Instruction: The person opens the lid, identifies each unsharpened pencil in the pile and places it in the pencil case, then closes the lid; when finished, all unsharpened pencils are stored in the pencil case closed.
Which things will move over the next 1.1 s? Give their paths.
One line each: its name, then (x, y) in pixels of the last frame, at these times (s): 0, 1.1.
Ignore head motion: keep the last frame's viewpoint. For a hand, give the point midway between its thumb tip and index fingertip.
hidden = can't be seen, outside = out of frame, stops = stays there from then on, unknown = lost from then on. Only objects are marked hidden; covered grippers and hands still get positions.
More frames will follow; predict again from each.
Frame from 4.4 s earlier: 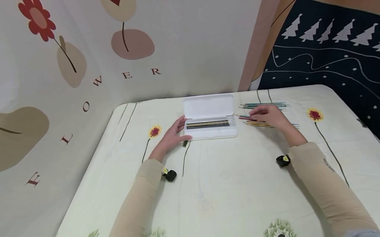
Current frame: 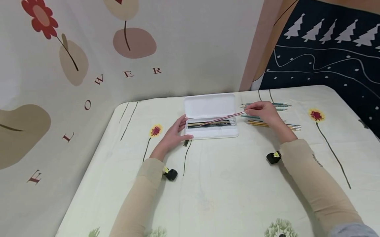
red striped pencil: (223, 118) (211, 126)

